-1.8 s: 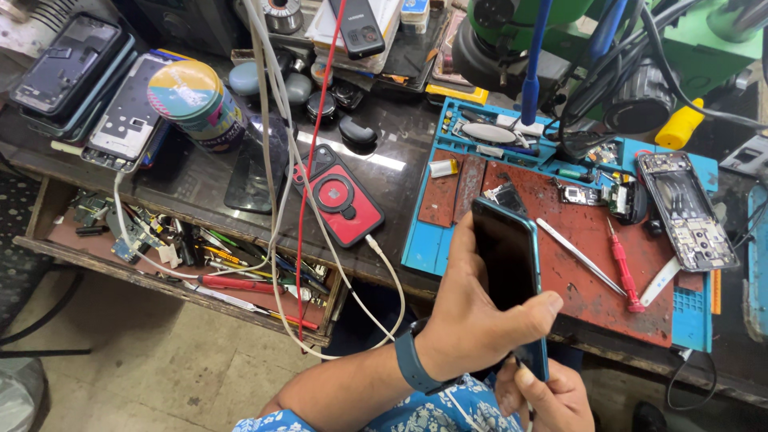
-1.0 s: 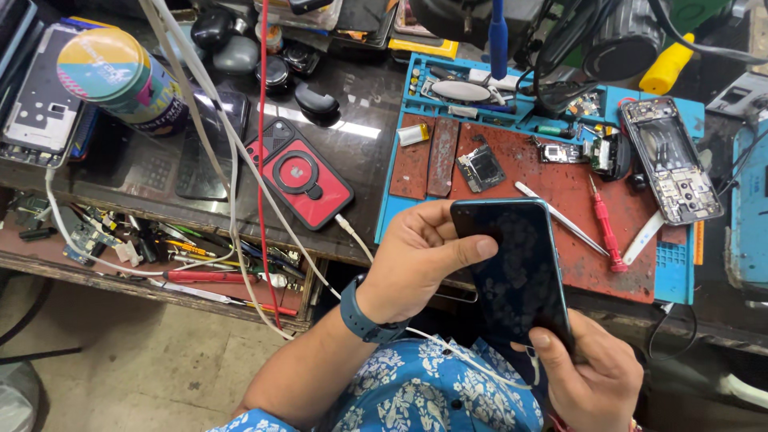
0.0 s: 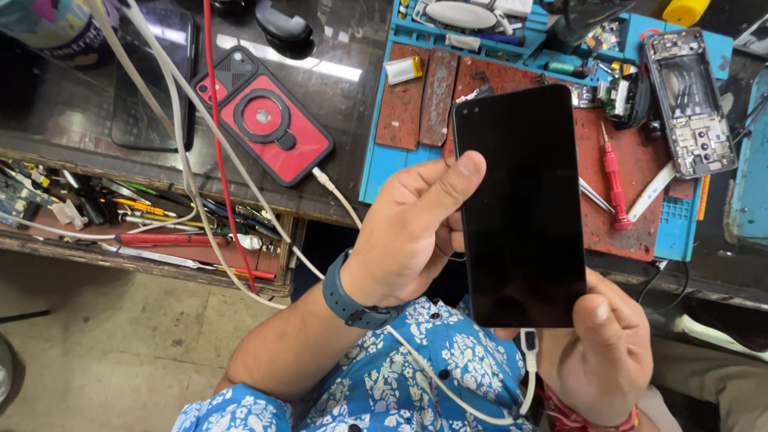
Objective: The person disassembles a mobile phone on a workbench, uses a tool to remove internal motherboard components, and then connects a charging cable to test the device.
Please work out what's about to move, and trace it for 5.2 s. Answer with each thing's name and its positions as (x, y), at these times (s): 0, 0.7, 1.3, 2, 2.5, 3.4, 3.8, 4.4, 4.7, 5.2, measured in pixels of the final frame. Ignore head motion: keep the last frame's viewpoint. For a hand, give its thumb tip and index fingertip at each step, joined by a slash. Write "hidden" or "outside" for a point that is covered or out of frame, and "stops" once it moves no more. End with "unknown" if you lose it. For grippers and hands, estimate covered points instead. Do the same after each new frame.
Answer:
teal smartphone with open back: (521, 206) (539, 191) (521, 197) (491, 242) (498, 254) (497, 252) (500, 255) stops
white charging cable: (292, 247) (276, 255) (275, 256) (288, 259) (286, 257) (287, 255) (288, 252) (290, 250) stops
left hand: (460, 160)/(485, 194) (447, 152)/(477, 200) (453, 160)/(504, 158) (448, 180)/(537, 220) (468, 206)/(521, 267) (471, 202)/(540, 240) (480, 215)/(536, 176) (481, 217)/(536, 175) (482, 214)/(536, 176) (488, 210)/(542, 177)
right hand: (601, 297)/(525, 276) (573, 296)/(541, 264) (551, 296)/(536, 262) (526, 249)/(540, 231) (509, 250)/(526, 232) (495, 276)/(525, 240) (486, 284)/(519, 241) (488, 286)/(519, 244) (491, 285)/(522, 240) (496, 287)/(527, 242)

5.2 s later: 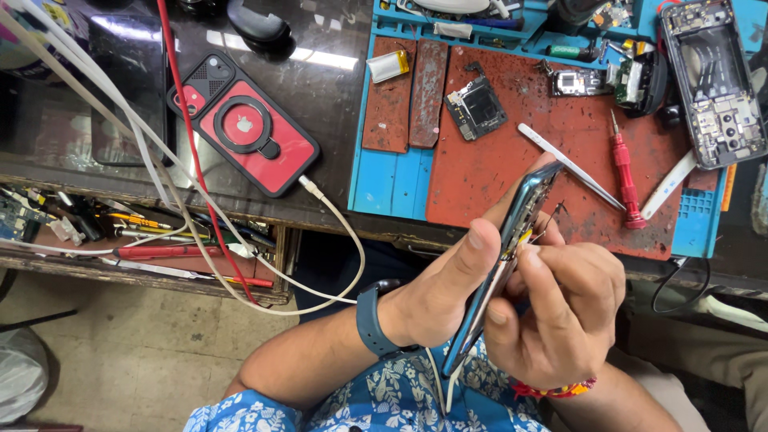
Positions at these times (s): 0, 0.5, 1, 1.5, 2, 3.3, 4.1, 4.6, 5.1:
teal smartphone with open back: (499, 264) (503, 261) (510, 247) (499, 265) (505, 258) (572, 252) (576, 263) (580, 265) (606, 270)
white charging cable: (274, 269) (277, 265) (277, 267) (271, 267) (275, 281) (271, 286) (279, 287) (282, 282) (289, 272)
left hand: (476, 227)/(544, 176) (483, 235)/(538, 167) (499, 237)/(529, 162) (483, 230)/(538, 166) (495, 244)/(532, 163) (636, 355)/(548, 142) (632, 366)/(549, 146) (638, 356)/(546, 152) (560, 266)/(563, 147)
right hand: (492, 299)/(526, 250) (489, 299)/(518, 248) (495, 287)/(520, 244) (485, 299)/(520, 251) (485, 294)/(516, 247) (559, 327)/(575, 220) (564, 342)/(562, 244) (574, 340)/(566, 233) (685, 270)/(618, 194)

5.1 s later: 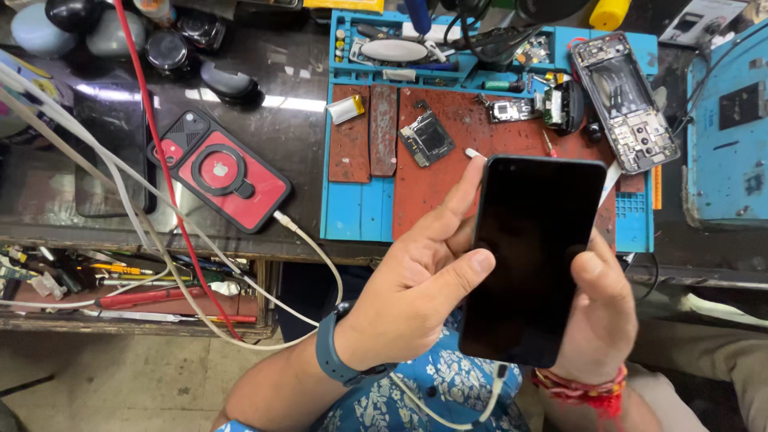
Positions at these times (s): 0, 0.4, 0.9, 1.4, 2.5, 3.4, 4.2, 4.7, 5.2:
teal smartphone with open back: (530, 260) (529, 232) (513, 223) (509, 222) (447, 164) (447, 182) (404, 236) (434, 226) (451, 247)
left hand: (487, 258)/(481, 163) (468, 231)/(463, 137) (451, 206)/(469, 144) (449, 203)/(467, 143) (405, 186)/(399, 121) (401, 190)/(403, 139) (373, 193)/(433, 152) (380, 210)/(457, 180) (462, 256)/(461, 229)
right hand: (590, 252)/(539, 198) (609, 236)/(543, 175) (597, 211)/(543, 154) (593, 211)/(540, 151) (492, 286)/(467, 284) (482, 286)/(478, 278) (467, 319)/(450, 313) (465, 318)/(457, 315) (478, 314)/(488, 291)

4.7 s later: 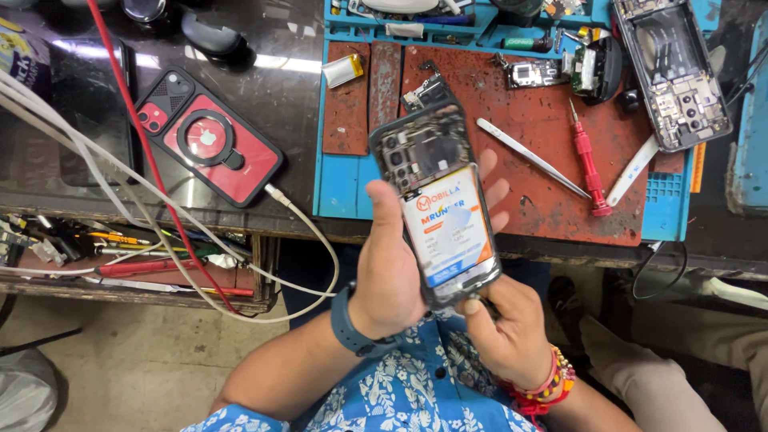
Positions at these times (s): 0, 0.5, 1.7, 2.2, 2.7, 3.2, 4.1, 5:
teal smartphone with open back: (437, 204) (455, 227) (464, 199) stops
white charging cable: (258, 270) (238, 267) (238, 216) stops
left hand: (373, 185)/(466, 150) (466, 238)/(468, 207) (424, 247)/(428, 180) (409, 245)/(404, 178) (409, 244)/(408, 179) (409, 240)/(408, 174) (424, 216)/(422, 162) (484, 149)/(497, 114)
right hand: (468, 300)/(460, 297) (484, 294)/(497, 270) (540, 253)/(504, 201) (533, 240)/(497, 192) (522, 218)/(540, 181) (495, 181)/(490, 160) (594, 238)/(606, 232) (531, 261)/(534, 254)

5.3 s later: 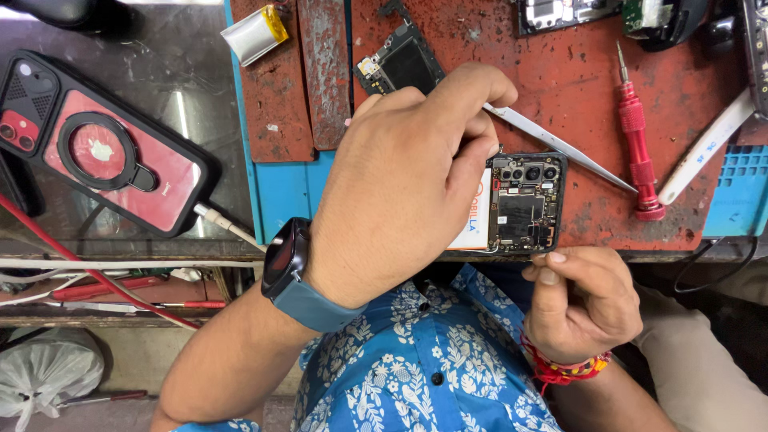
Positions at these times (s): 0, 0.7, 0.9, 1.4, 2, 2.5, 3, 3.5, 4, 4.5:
left hand: (487, 138)/(504, 92) (491, 139)/(500, 106) (498, 146)/(506, 108) (389, 189)/(450, 148) (296, 209)/(292, 185) (363, 188)/(365, 145) (351, 149)/(348, 101) (366, 189)/(389, 125) (374, 182)/(382, 147) (348, 190)/(375, 136)
right hand: (553, 258)/(559, 252) (549, 256)/(553, 253) (556, 259)/(558, 254) (559, 321)/(524, 234) (526, 338)/(517, 234) (524, 330)/(517, 231) (515, 333)/(507, 231) (515, 326)/(504, 228) (510, 320)/(504, 225) (508, 320)/(504, 227)

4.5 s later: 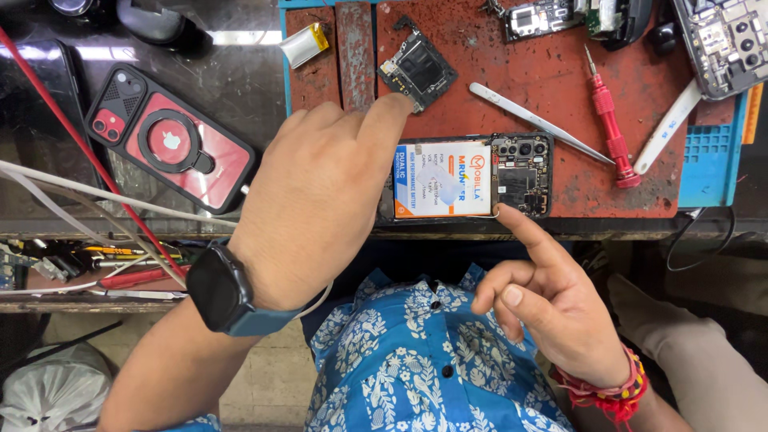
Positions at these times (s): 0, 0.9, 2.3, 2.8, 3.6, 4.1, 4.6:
left hand: (372, 159)/(394, 114) (383, 109)/(390, 75) (445, 233)/(472, 152) (455, 234)/(485, 160) (458, 232)/(486, 151) (455, 229)/(490, 181) (459, 230)/(484, 183)
right hand: (509, 289)/(501, 214) (509, 286)/(501, 211) (572, 275)/(502, 211) (509, 296)/(506, 205) (544, 274)/(498, 199) (488, 290)/(496, 208) (508, 272)/(505, 184)

